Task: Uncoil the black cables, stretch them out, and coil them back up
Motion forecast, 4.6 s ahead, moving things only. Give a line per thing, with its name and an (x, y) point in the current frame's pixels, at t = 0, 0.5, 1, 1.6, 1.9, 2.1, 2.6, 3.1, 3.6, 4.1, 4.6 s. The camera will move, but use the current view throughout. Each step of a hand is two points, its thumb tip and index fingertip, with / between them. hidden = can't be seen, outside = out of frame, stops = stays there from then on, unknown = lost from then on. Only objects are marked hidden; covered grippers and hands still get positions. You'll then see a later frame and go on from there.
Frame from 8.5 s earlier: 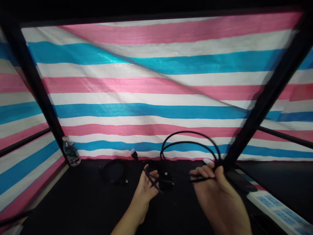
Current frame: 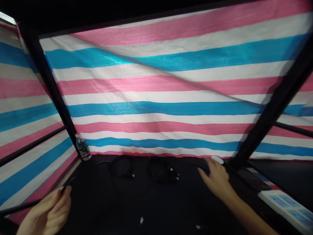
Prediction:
black cable with silver plugs: hidden (136, 179) (150, 145) (141, 154) (144, 157) (144, 161) (139, 168) (144, 173) (138, 172) (149, 167) (154, 183)
right hand: (199, 167)/(200, 160) (142, 169)/(140, 155) (175, 143)/(175, 151) (151, 170)/(148, 166) (155, 156)/(155, 167) (151, 158)/(153, 167) (148, 166)/(148, 168) (147, 171)/(145, 174) (148, 167)/(148, 170) (156, 156)/(155, 161) (162, 188)/(176, 198)

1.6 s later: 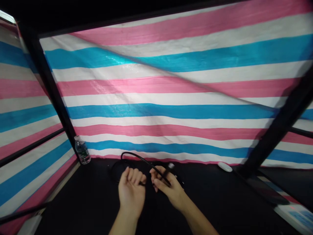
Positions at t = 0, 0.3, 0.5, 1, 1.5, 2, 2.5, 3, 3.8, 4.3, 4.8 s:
black cable with silver plugs: (143, 161) (146, 164) (147, 169) (140, 176) (146, 183) (139, 181) (151, 175) (157, 196) (154, 190) (148, 191) (151, 191)
left hand: (130, 167)/(128, 182) (138, 172)/(135, 170) (133, 172)/(134, 176) (120, 174)/(124, 183) (143, 183)/(146, 183) (130, 176)/(130, 188) (149, 195)/(146, 186) (139, 187)/(139, 197) (145, 192)/(145, 202) (131, 182)/(126, 200) (142, 190)/(138, 202)
right hand: (154, 179)/(150, 174) (159, 163)/(157, 175) (154, 165)/(156, 176) (151, 174)/(150, 176) (149, 180)/(147, 183) (151, 176)/(150, 180) (160, 164)/(158, 169) (167, 203)/(184, 216) (164, 188)/(161, 189) (172, 179)/(158, 181) (168, 179)/(173, 196)

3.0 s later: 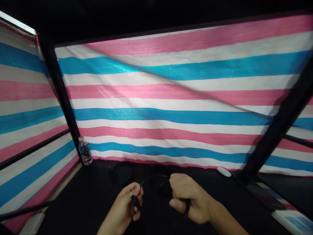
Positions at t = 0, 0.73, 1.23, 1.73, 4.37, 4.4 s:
black cable with silver plugs: (159, 195) (155, 190) (150, 191) (153, 191) (153, 195) (150, 195)
left hand: (142, 186)/(141, 196) (147, 190)/(147, 201) (134, 181)/(128, 199) (144, 189)/(140, 201) (151, 191)/(145, 201) (151, 191)/(146, 203)
right hand: (169, 200)/(184, 213) (165, 188)/(162, 189) (172, 180)/(159, 182) (170, 179)/(173, 196) (169, 183)/(158, 177) (168, 184)/(158, 176)

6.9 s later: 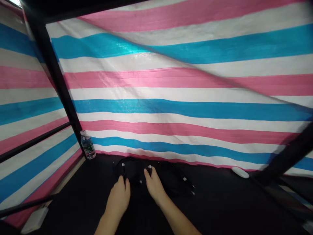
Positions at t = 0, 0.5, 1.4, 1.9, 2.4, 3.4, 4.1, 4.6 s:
black cable with silver plugs: (137, 176) (129, 169) stops
black cable with silver plugs: (174, 179) (174, 179) (174, 179) (174, 179) (174, 179) (176, 176) (193, 173) (218, 170)
left hand: (127, 180)/(128, 184) (122, 168)/(118, 171) (128, 169)/(129, 172) (130, 184)/(132, 176) (129, 181)/(132, 173) (133, 184)/(138, 170) (135, 184)/(141, 167) (159, 197)/(164, 179)
right hand: (144, 167)/(145, 167) (134, 160)/(137, 157) (143, 160)/(139, 159) (144, 159)/(141, 159) (149, 163)/(146, 164) (174, 183)/(172, 184) (203, 174)/(199, 174) (240, 175)/(237, 181)

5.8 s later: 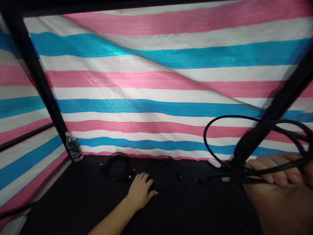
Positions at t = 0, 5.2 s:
black cable with silver plugs: (254, 147) (159, 173)
left hand: (157, 194)/(154, 182) (158, 208)/(156, 179)
right hand: (282, 156)/(293, 168) (175, 172)/(167, 174)

